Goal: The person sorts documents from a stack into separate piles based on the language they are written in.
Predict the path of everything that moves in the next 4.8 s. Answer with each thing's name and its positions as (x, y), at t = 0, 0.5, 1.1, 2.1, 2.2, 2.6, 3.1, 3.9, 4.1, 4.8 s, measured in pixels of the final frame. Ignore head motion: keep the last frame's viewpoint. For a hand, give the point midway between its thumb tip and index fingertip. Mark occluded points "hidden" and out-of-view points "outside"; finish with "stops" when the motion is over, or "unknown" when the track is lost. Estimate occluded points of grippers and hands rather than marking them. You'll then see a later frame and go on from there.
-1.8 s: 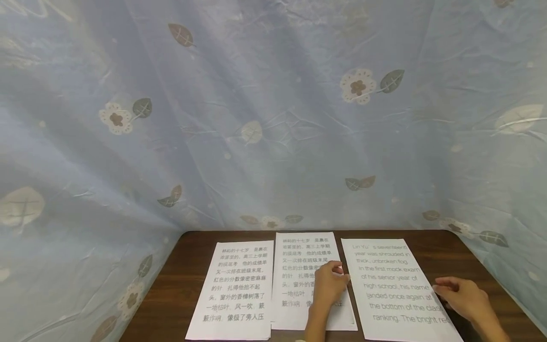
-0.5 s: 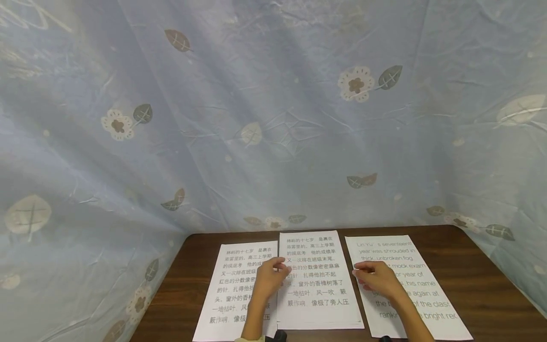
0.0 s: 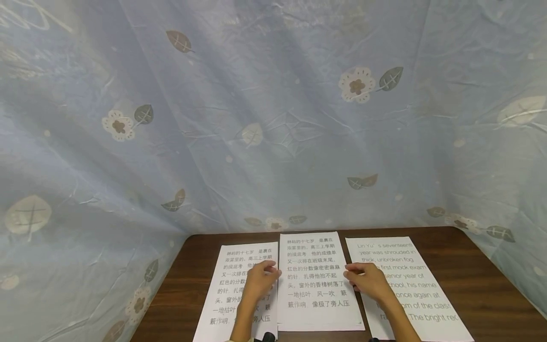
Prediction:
white sheet with Chinese text: (315, 276) (315, 276) (316, 276) (307, 272) (304, 272) (287, 274) (264, 281) (244, 284) stops
left hand: (277, 265) (279, 269) (282, 270) (273, 264) (270, 264) (253, 267) (233, 276) (212, 282) stops
right hand: (344, 270) (346, 274) (345, 276) (339, 269) (336, 269) (320, 273) (298, 278) (276, 283) stops

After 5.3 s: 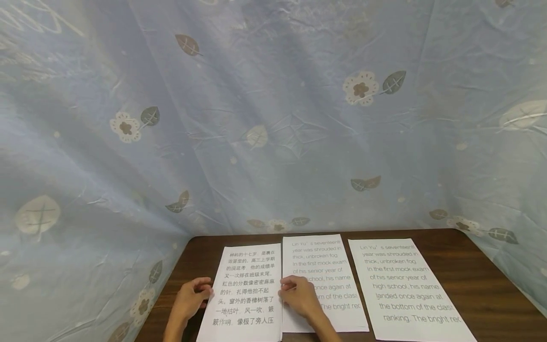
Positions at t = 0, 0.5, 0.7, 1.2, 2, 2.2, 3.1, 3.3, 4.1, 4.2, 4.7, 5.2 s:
white sheet with English text: (320, 278) (320, 278) (320, 278) (320, 278) (320, 278) (320, 277) (321, 278) (322, 277) (327, 275) (331, 274) (353, 273) (377, 275)
left hand: (211, 284) (228, 274) (239, 271) (265, 268) (282, 270) (282, 271) (286, 268) (287, 268) (291, 266) (294, 266) (314, 266) (335, 267)
right hand: (279, 287) (294, 282) (304, 280) (333, 276) (351, 277) (351, 278) (349, 274) (350, 272) (359, 271) (363, 271) (388, 273) (412, 277)

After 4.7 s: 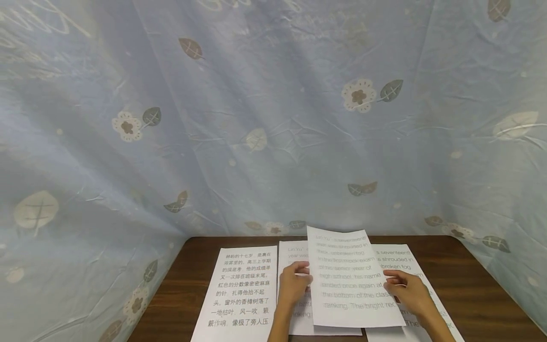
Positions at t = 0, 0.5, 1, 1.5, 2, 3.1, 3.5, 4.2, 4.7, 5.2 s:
white sheet with English text: (348, 276) (371, 279) (390, 281) (395, 284) stops
left hand: (310, 269) (330, 271) (347, 273) (354, 277) (356, 277) (345, 273) (320, 269) (292, 267) (279, 267) (277, 268)
right hand: (383, 277) (407, 281) (425, 284) (430, 286) (431, 287) (431, 285) (401, 274) (366, 272) (351, 272) (346, 274)

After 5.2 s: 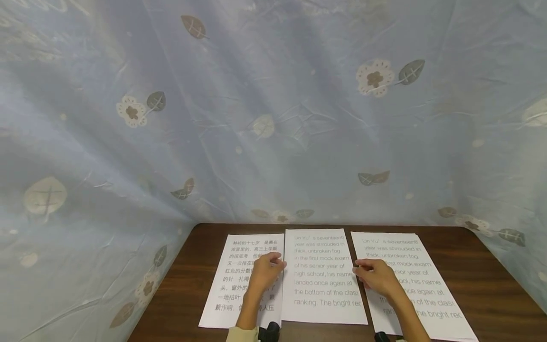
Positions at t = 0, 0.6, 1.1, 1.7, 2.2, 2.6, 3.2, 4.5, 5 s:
white sheet with English text: (320, 272) (321, 272) (320, 272) (320, 272) (321, 273) (320, 272) (320, 272) (337, 266) (352, 269)
left hand: (283, 257) (286, 263) (286, 260) (285, 260) (285, 261) (287, 263) (287, 259) (299, 253) (313, 255)
right hand: (353, 265) (351, 269) (349, 268) (351, 268) (352, 270) (351, 272) (350, 269) (370, 263) (385, 265)

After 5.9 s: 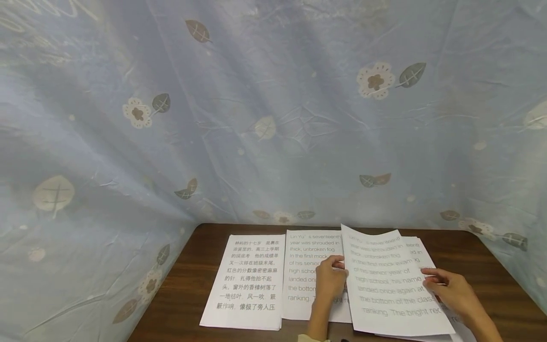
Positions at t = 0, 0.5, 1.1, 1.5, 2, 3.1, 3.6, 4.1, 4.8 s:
white sheet with English text: (386, 278) (398, 280) (402, 278) stops
left hand: (344, 263) (358, 265) (363, 265) (363, 266) (351, 261) (300, 254) (284, 256) stops
right hand: (421, 274) (434, 279) (441, 282) (441, 282) (437, 277) (365, 266) (354, 263) (352, 267) (349, 268)

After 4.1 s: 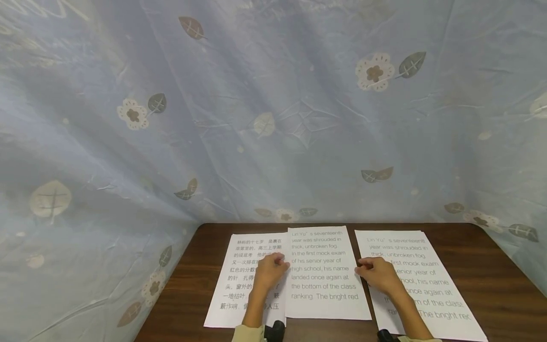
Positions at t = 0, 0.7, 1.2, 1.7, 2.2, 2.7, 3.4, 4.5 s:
white sheet with English text: (324, 269) (323, 269) (324, 268) (325, 265) (332, 264) (353, 265) (380, 271) hidden
left hand: (286, 259) (289, 258) (289, 257) (289, 254) (296, 252) (314, 254) (339, 259) unknown
right hand: (356, 264) (353, 265) (354, 262) (356, 259) (365, 257) (386, 259) (415, 264) unknown

